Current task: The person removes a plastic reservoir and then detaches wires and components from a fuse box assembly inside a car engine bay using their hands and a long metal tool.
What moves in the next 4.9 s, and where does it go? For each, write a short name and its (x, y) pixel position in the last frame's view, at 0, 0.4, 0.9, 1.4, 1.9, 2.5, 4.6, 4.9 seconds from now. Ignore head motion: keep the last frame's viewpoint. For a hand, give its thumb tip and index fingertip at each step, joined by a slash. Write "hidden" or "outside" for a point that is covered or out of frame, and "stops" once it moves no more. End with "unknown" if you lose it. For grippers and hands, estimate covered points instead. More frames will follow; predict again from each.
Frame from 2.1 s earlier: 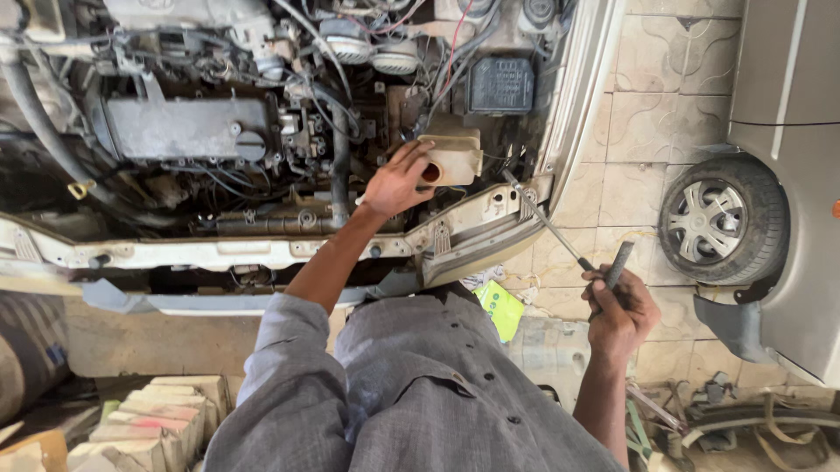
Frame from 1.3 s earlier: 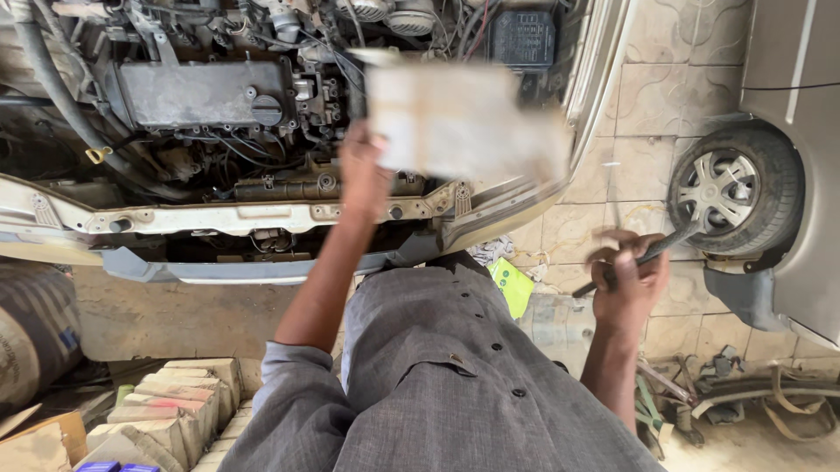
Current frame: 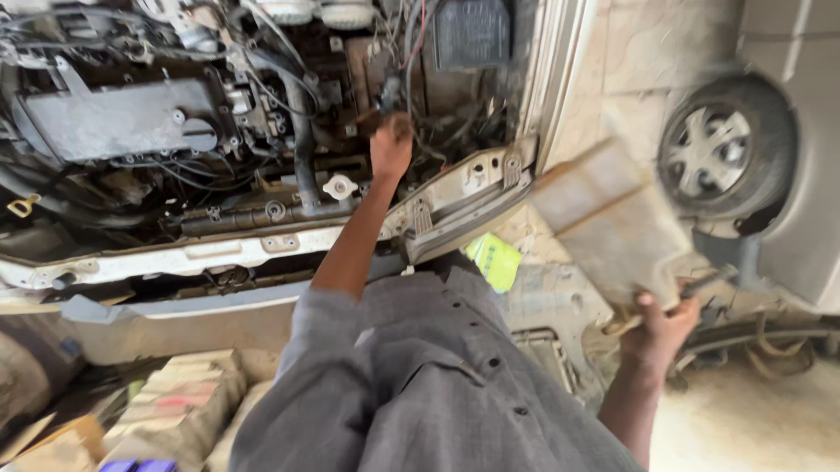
off-white plastic reservoir: (613, 233) (476, 176) (373, 131) (360, 182) (396, 158) (280, 88) hidden hidden
long metal T-handle socket wrench: (702, 283) (562, 195) (501, 209) (524, 193) (471, 103) (501, 166) (533, 234) (498, 222)
left hand: (412, 129)/(408, 117) (409, 193)/(416, 128) (301, 148)/(342, 120) (352, 210)/(315, 152) (344, 196)/(330, 145) (293, 133)/(206, 65) unknown
right hand: (646, 295)/(668, 274) (535, 239)/(582, 215) (514, 226)/(525, 216) (501, 214)/(538, 204) (485, 148)/(526, 150) (532, 172)/(532, 174) (561, 262)/(538, 262) (499, 254)/(487, 259)

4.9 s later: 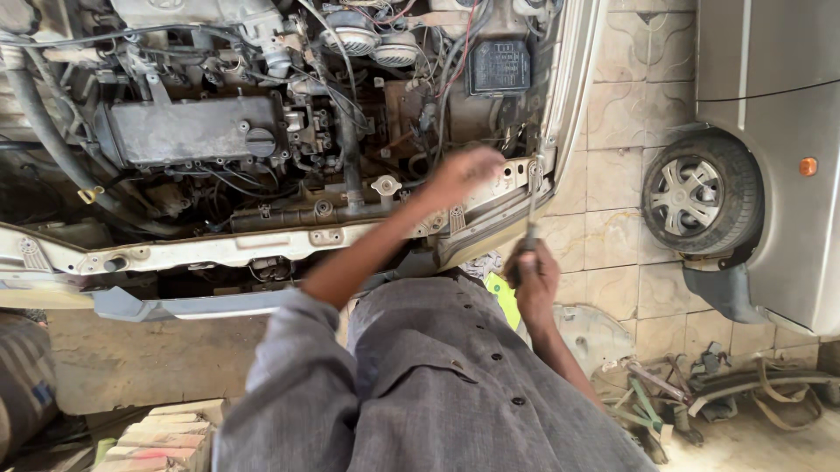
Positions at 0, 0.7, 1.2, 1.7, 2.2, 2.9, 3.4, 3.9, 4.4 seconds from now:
long metal T-handle socket wrench: (530, 220) (536, 221) (568, 264) (564, 239) (570, 234) (618, 200) (555, 64) (490, 36) (468, 15)
left hand: (495, 167)/(499, 158) (486, 125)/(485, 92) (484, 104)/(510, 41) (473, 67)/(478, 39) (452, 78)/(455, 66) (448, 70)/(475, 54) (450, 80)/(475, 60) (451, 81)/(476, 66) (444, 86)/(468, 69)
right hand: (529, 250)/(515, 256) (474, 263)/(479, 255) (508, 281)/(515, 272) (505, 269)/(510, 258) (521, 270)/(525, 261) (625, 258)/(620, 260) (625, 59)/(622, 70) outside/(530, 18) outside

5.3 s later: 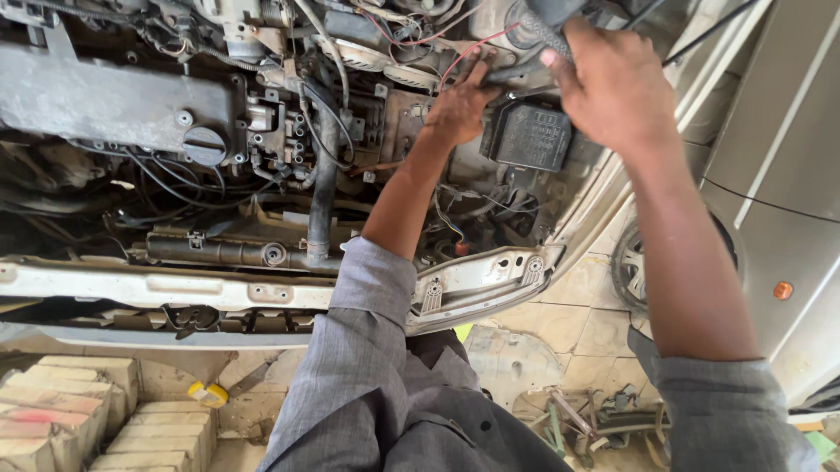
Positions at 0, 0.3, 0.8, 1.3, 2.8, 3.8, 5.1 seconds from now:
long metal T-handle socket wrench: (549, 87) (561, 40) (612, 71) (576, 85) (513, 60) (532, 80) (515, 94)
left hand: (470, 111)/(503, 91) (501, 48)/(500, 16) (624, 85)/(621, 29) (564, 90)/(544, 44) (527, 78)/(493, 67) (545, 140)/(535, 106) (516, 75)/(519, 57)
right hand: (552, 56)/(580, 42) (561, 68)/(602, 47) (605, 97)/(605, 61) (602, 73)/(608, 68) (526, 43)/(555, 55) (565, 92)/(531, 39) (545, 90)/(516, 82)

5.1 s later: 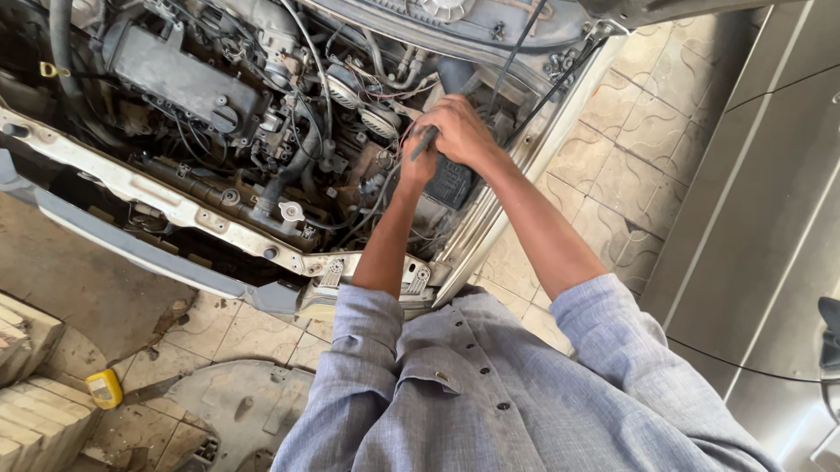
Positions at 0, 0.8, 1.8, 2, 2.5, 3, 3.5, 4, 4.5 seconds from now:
long metal T-handle socket wrench: (427, 139) (433, 130) (433, 126) (427, 123) (440, 114) (446, 113) (437, 131) (435, 118) (439, 115)
right hand: (437, 128)/(419, 117) (446, 119)/(441, 104) (439, 127)/(445, 101) (449, 129)/(423, 118) (438, 128)/(446, 83) (442, 116)/(456, 90) (448, 125)/(443, 113) (446, 132)/(430, 106) (444, 124)/(446, 78)

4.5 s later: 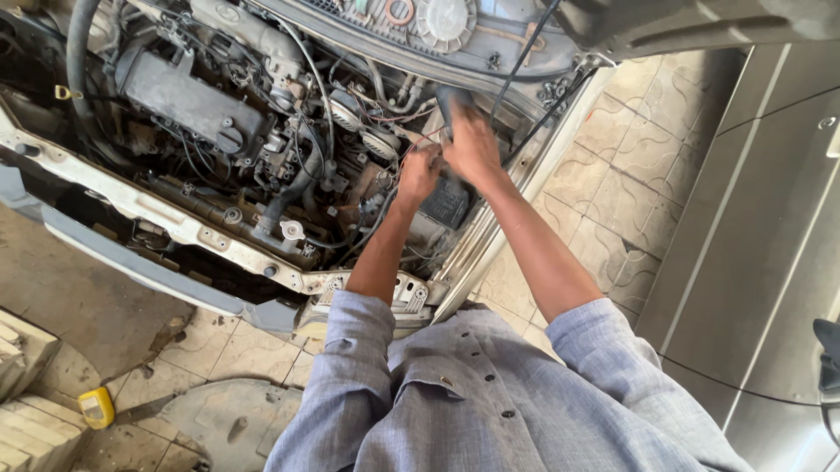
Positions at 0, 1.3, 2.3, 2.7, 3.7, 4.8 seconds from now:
long metal T-handle socket wrench: (444, 134) (435, 137) (431, 141) (432, 149) (444, 131) (440, 132)
right hand: (448, 142)/(452, 99) (446, 130)/(469, 128) (457, 141)/(424, 126) (451, 137)/(445, 122) (449, 133)/(468, 108) (459, 125)/(455, 112)

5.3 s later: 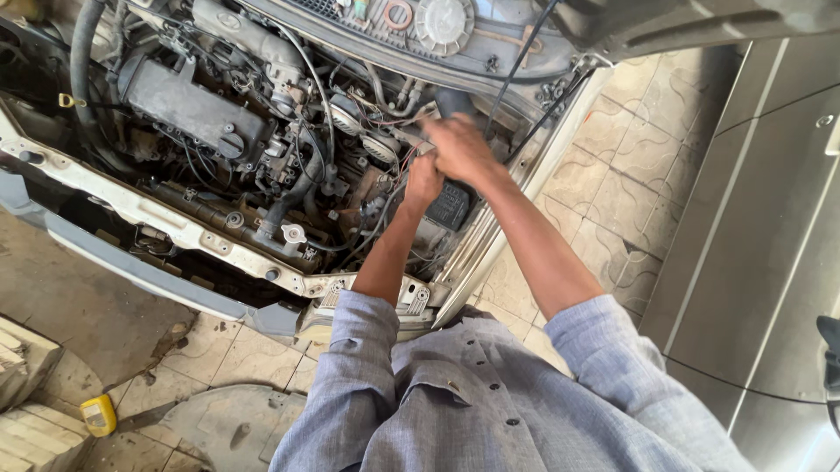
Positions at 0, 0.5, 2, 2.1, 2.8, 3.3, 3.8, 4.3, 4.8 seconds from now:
long metal T-handle socket wrench: (425, 142) (443, 150) (445, 155) (445, 150) (435, 148) (434, 146) (434, 157) (424, 153) (442, 153)
right hand: (444, 152)/(425, 124) (443, 146)/(460, 115) (455, 143)/(445, 132) (456, 135)/(455, 110) (448, 159)/(441, 140) (454, 156)/(441, 144) (441, 146)/(451, 137) (432, 157)/(441, 141) (456, 161)/(455, 136)

